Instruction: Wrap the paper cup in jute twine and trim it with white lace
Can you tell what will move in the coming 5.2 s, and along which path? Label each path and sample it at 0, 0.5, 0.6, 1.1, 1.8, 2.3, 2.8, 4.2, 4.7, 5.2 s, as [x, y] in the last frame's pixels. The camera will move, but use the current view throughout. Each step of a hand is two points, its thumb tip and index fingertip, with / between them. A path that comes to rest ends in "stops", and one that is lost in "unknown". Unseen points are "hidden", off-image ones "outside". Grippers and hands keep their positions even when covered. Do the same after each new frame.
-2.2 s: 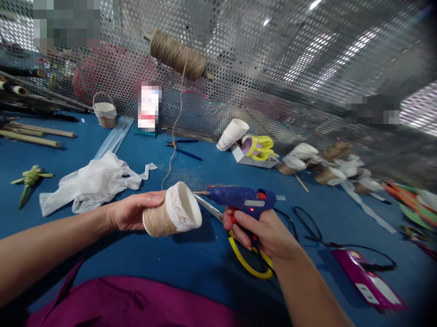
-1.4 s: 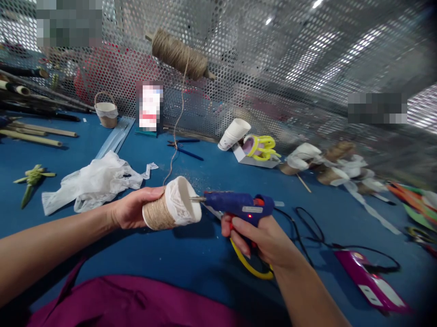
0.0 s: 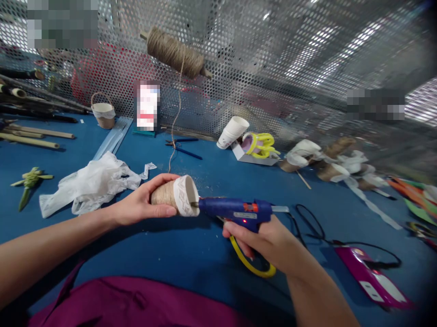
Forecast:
twine-wrapped paper cup with lace trim: [176, 196] [175, 188] [177, 188] [181, 186] [175, 184] [174, 189] [172, 179] [186, 164] stops
blue hot glue gun: [238, 212] [245, 205] [251, 200] [249, 201] [238, 205] [247, 198] [253, 175] [225, 175] stops
left hand: [177, 210]/[182, 181] [177, 209]/[176, 177] [177, 209]/[176, 177] [173, 196]/[176, 175] [174, 203]/[167, 171] [178, 210]/[172, 177] [178, 195]/[171, 171] [169, 169]/[165, 158] [169, 169]/[166, 162] [168, 171]/[171, 167]
right hand: [225, 219]/[238, 241] [228, 213]/[227, 228] [232, 207]/[228, 222] [229, 207]/[228, 220] [223, 214]/[223, 230] [226, 205]/[221, 218] [238, 180]/[239, 183] [198, 140]/[199, 135] [198, 140]/[198, 136] [195, 139]/[195, 134]

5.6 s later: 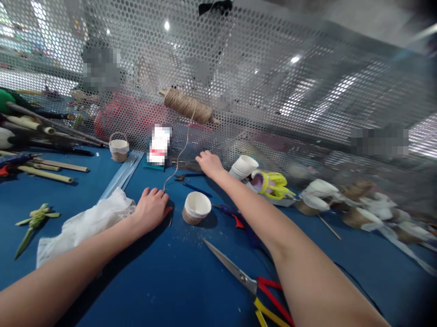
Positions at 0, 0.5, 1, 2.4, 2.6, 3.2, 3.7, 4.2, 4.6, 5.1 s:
pair of thin metal wires: [198, 163] [219, 149] [233, 175] [226, 204] [225, 199] [212, 170] [212, 170] [243, 201] [243, 185] [239, 196]
single thin metal wire: hidden hidden hidden [235, 194] [237, 194] [284, 149] hidden hidden hidden hidden
left hand: [169, 206]/[165, 202] [167, 199]/[165, 198] [206, 249]/[200, 256] [201, 256]/[194, 255] [200, 252]/[193, 253] [196, 229]/[189, 231] [195, 231]/[188, 233] [199, 255]/[195, 256] [201, 261]/[195, 260] [215, 264]/[206, 255]
right hand: [197, 165]/[196, 160] [232, 142]/[228, 146] [219, 238]/[200, 236] [212, 224]/[216, 218] [211, 225]/[214, 218] [261, 153]/[260, 148] unknown

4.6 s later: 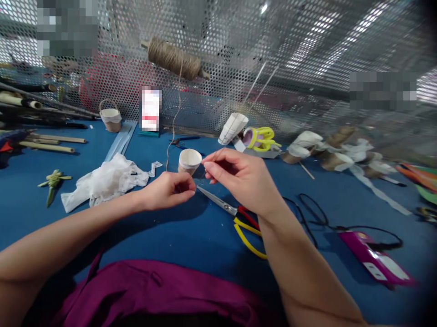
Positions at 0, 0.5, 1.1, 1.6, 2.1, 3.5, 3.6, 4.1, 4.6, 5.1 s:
pair of thin metal wires: [227, 128] [222, 137] [225, 142] [228, 152] [231, 154] [207, 181] [207, 180] [209, 172] [199, 167] [202, 172]
left hand: [195, 193]/[191, 194] [203, 189]/[198, 185] [204, 186]/[198, 184] [205, 190]/[197, 190] [203, 193]/[198, 196] [205, 190]/[198, 193] [205, 186]/[195, 191] [207, 177]/[203, 188] [193, 172]/[187, 182] [193, 187]/[186, 193]
right hand: [205, 165]/[203, 169] [202, 167]/[200, 173] [199, 168]/[208, 171] [200, 176]/[206, 179] [200, 178]/[205, 180] [209, 168]/[216, 171] [204, 168]/[211, 171] [214, 160]/[221, 161] [197, 159]/[204, 162] [199, 168]/[204, 172]

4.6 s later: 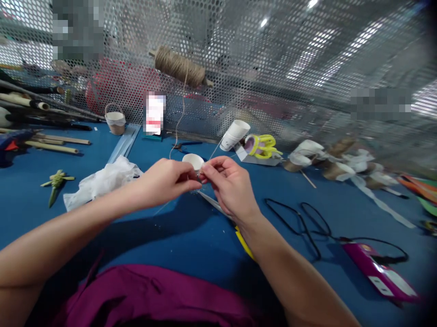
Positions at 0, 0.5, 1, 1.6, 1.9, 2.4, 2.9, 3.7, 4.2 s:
pair of thin metal wires: [203, 172] [205, 177] [202, 185] [203, 177] [206, 170] [206, 178] [203, 179] [208, 181] [209, 179]
left hand: [196, 177]/[190, 186] [196, 192]/[188, 197] [201, 186]/[200, 201] [200, 183]/[197, 190] [191, 190]/[184, 191] [206, 192]/[196, 190] [202, 185]/[193, 194] [202, 181]/[201, 197] [198, 191]/[189, 196]
right hand: [201, 164]/[207, 167] [202, 173]/[207, 177] [209, 173]/[213, 177] [208, 164]/[213, 168] [202, 168]/[207, 171] [210, 166]/[215, 169] [209, 165]/[215, 169] [214, 164]/[219, 167] [210, 166]/[215, 169]

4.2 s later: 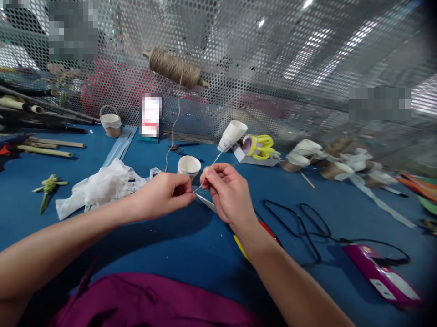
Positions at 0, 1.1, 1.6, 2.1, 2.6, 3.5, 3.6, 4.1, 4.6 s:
pair of thin metal wires: [204, 183] [204, 179] [198, 185] [199, 182] [198, 191] [197, 181] [200, 183] [199, 183] [197, 187]
left hand: [193, 195]/[184, 200] [192, 196]/[183, 198] [195, 190]/[188, 196] [189, 191]/[182, 195] [196, 196]/[190, 200] [184, 187]/[179, 195] [192, 192]/[185, 199] [190, 197]/[181, 199] [192, 199]/[186, 197]
right hand: [204, 169]/[209, 172] [194, 176]/[197, 180] [200, 171]/[203, 177] [197, 173]/[199, 178] [203, 171]/[207, 177] [199, 171]/[201, 176] [201, 171]/[204, 175] stops

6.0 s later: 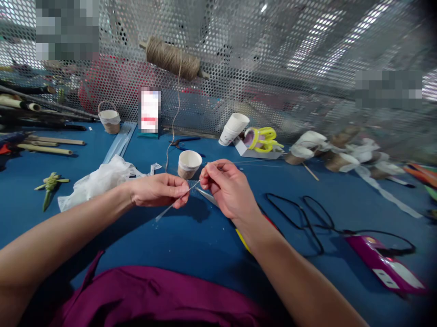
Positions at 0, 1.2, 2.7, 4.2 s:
left hand: [193, 192]/[181, 202] [189, 189]/[184, 197] [182, 189]/[180, 194] [190, 195]/[186, 200]
right hand: [205, 164]/[209, 170] [208, 162]/[212, 168] [208, 161]/[212, 166] [212, 158]/[218, 164]

